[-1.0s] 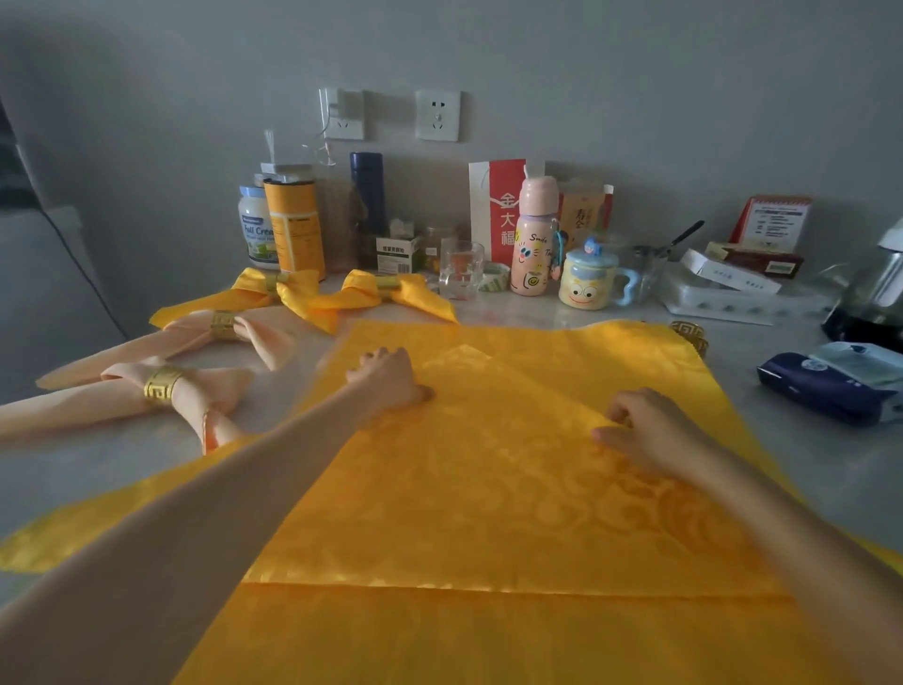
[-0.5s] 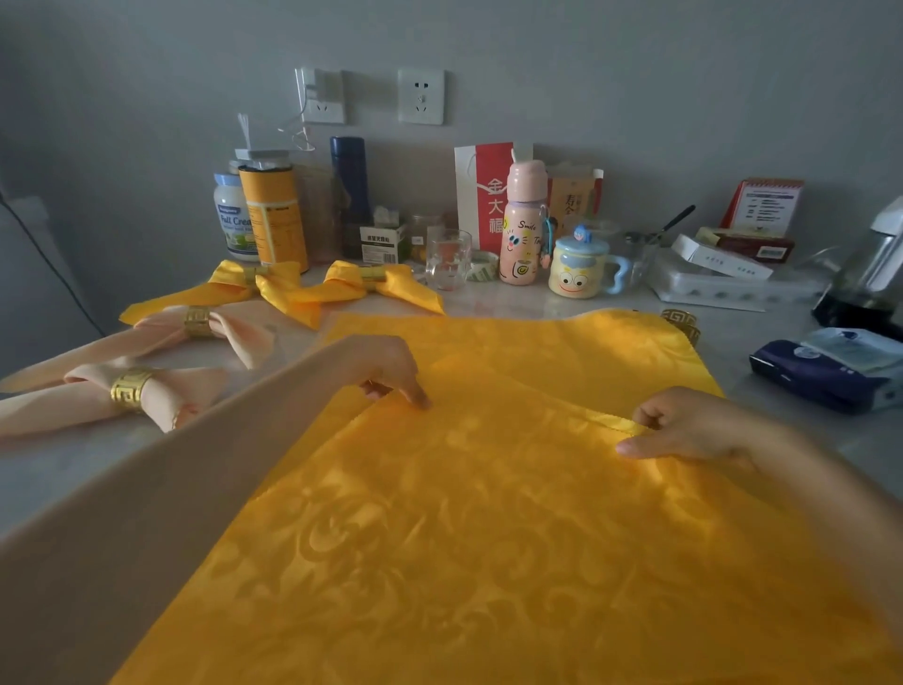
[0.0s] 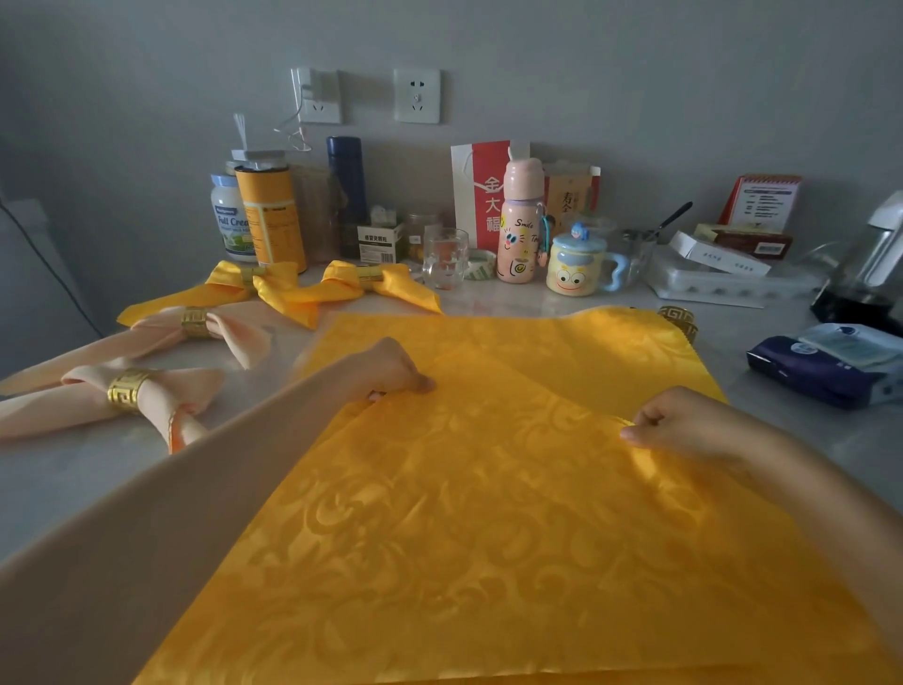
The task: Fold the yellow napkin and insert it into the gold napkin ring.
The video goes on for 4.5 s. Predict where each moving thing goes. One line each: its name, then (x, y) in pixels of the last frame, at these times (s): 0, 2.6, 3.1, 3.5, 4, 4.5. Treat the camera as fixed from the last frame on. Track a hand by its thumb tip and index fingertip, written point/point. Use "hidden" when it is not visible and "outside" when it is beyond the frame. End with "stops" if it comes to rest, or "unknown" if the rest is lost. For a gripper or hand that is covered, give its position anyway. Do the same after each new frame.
yellow patterned napkin: (473, 523) (468, 502) (514, 526) (525, 502) (525, 513) (456, 541)
right hand: (614, 432)/(642, 448) (478, 616)/(435, 544) (805, 585)/(725, 518) (571, 599)/(556, 489) (853, 579)/(872, 501) (554, 580)/(551, 483)

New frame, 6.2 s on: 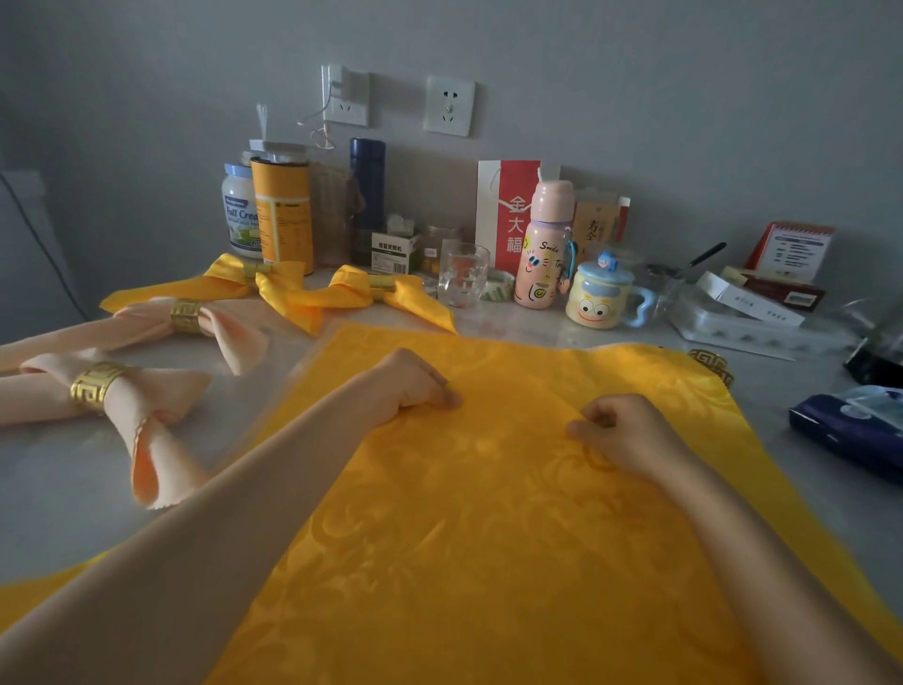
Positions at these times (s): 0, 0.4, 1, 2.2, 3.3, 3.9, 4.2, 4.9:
yellow patterned napkin: (480, 530) (483, 541) (474, 547) (467, 575) (482, 570) stops
left hand: (463, 399)/(446, 385) (455, 403)/(453, 387) (428, 410)/(451, 393) (464, 425)/(460, 405) (479, 480)/(499, 460) (484, 500)/(486, 471) (463, 492)/(464, 473) (439, 488)/(437, 436)
right hand: (563, 424)/(569, 429) (572, 423)/(567, 421) (556, 416)/(550, 389) (531, 444)/(521, 420) (541, 471)/(518, 466) (506, 484)/(507, 472) (534, 486)/(534, 474) (567, 491)/(552, 476)

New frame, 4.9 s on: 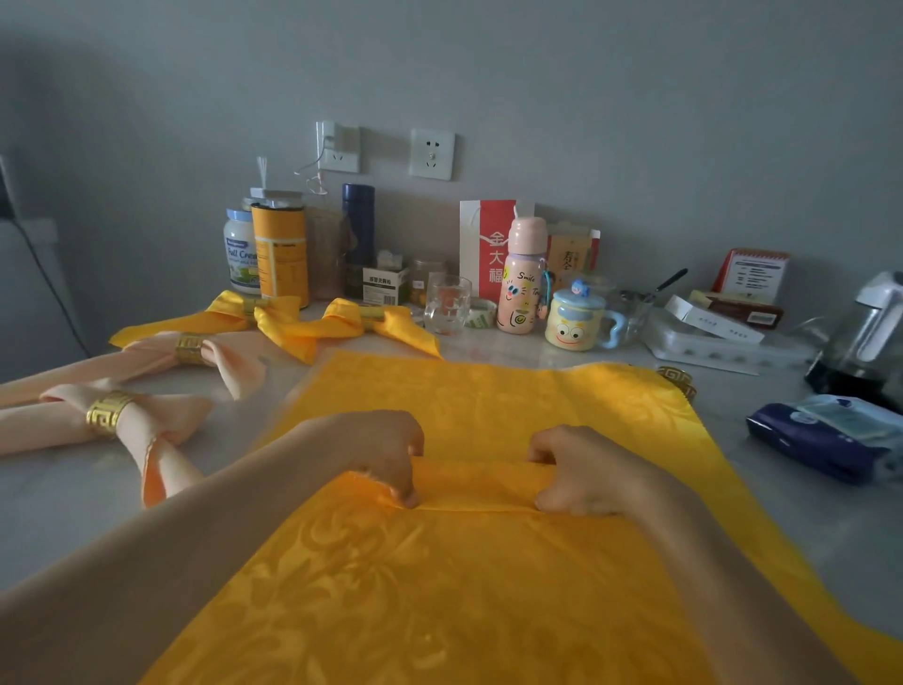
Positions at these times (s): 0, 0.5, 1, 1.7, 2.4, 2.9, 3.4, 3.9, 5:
yellow patterned napkin: (459, 565) (474, 589) (446, 600) (469, 585) (460, 635) (468, 646) (479, 641) outside outside
left hand: (421, 495)/(422, 450) (400, 523)/(424, 497) (453, 506)/(420, 465) (411, 537)/(433, 489) (369, 552)/(407, 550) (475, 577)/(457, 508) (381, 611)/(414, 538) outside/(362, 670) outside/(421, 603)
right hand: (538, 494)/(523, 480) (575, 552)/(536, 528) (443, 542)/(441, 479) (580, 556)/(539, 500) (630, 609)/(602, 614) (457, 574)/(454, 521) (581, 630)/(556, 549) outside outside/(452, 600)

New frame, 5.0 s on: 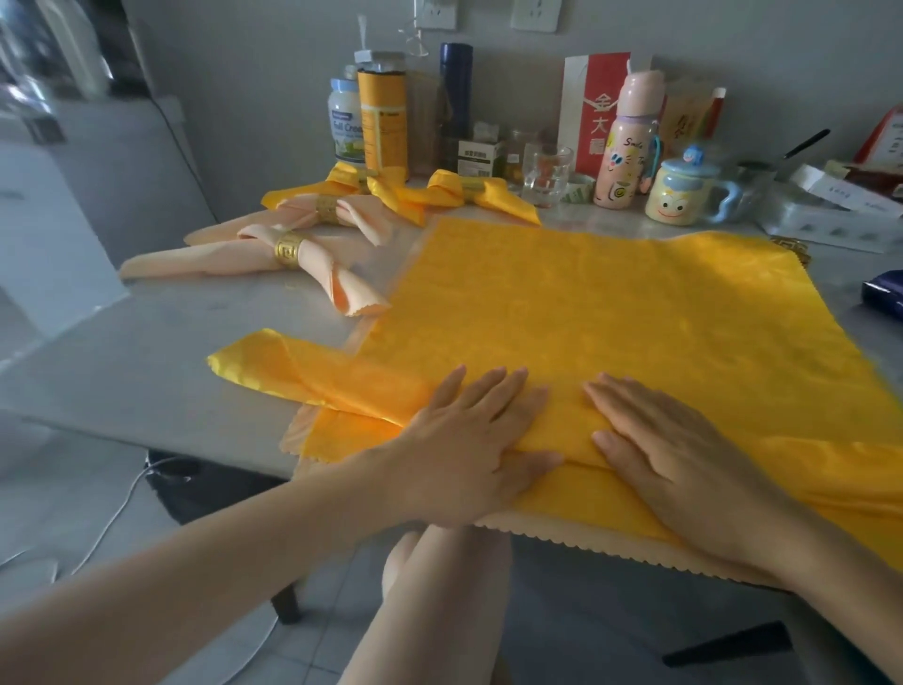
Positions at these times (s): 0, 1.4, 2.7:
yellow patterned napkin: (564, 431) (625, 440) (578, 340)
left hand: (556, 451)/(552, 374) (572, 424)/(530, 404) (712, 384)/(710, 327)
right hand: (623, 440)/(583, 363) (703, 467)/(728, 464) (806, 275)/(789, 263)

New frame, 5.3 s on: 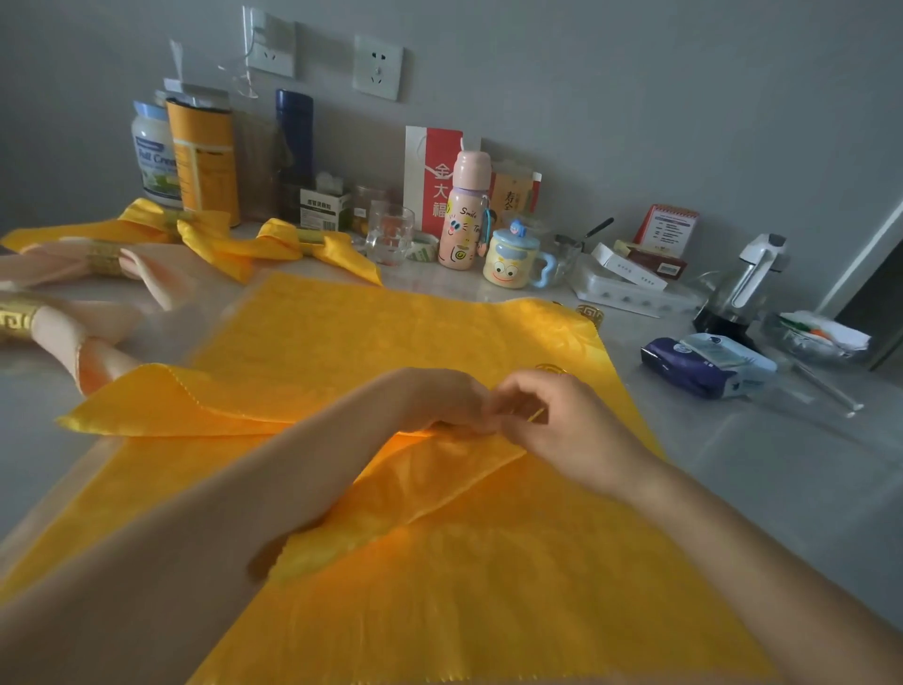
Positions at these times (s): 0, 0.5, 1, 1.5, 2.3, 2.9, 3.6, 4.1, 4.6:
yellow patterned napkin: (444, 445) (418, 435) (375, 437) (409, 459) (427, 454) (423, 453) (452, 464) (421, 460) (431, 452)
left hand: (489, 426)/(490, 438) (392, 408)/(387, 411) unknown
right hand: (483, 420)/(471, 416) (462, 439)/(467, 419) (407, 462)/(423, 436) (430, 443)/(420, 461) (436, 449)/(424, 429) (438, 447)/(429, 412) (490, 478)/(485, 452) (442, 460)/(450, 415) (444, 452)/(447, 421)

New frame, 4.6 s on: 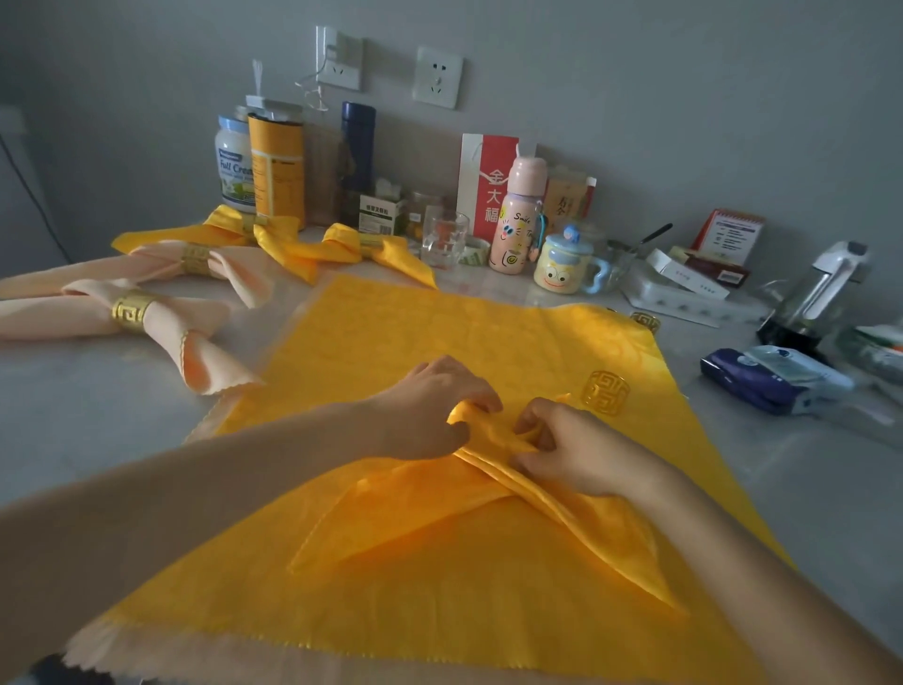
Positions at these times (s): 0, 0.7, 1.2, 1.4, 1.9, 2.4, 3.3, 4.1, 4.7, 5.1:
yellow patterned napkin: (491, 452) (507, 450) (495, 449) (490, 455) (529, 467) (498, 452) (502, 457) (504, 450) stops
gold napkin ring: (604, 393) (604, 393) (604, 393) (604, 393) (604, 393) (611, 387) (641, 530) (640, 508) (603, 514) (587, 495)
left hand: (473, 421)/(511, 392) (520, 453)/(500, 418) (415, 513)/(439, 511) (473, 454)/(462, 463) (527, 472)/(525, 437) (597, 524)/(608, 501) (602, 524)/(596, 502) (596, 488)/(572, 506) (593, 510)/(597, 514) (603, 535)/(630, 479)
right hand: (503, 453)/(505, 422) (502, 442)/(538, 453) (508, 435)/(533, 418) (502, 455)/(519, 452) (562, 483)/(581, 485) (601, 397)/(606, 390) (665, 528)/(639, 490) (649, 517)/(643, 473) (605, 520)/(623, 553) (606, 498)/(633, 544)

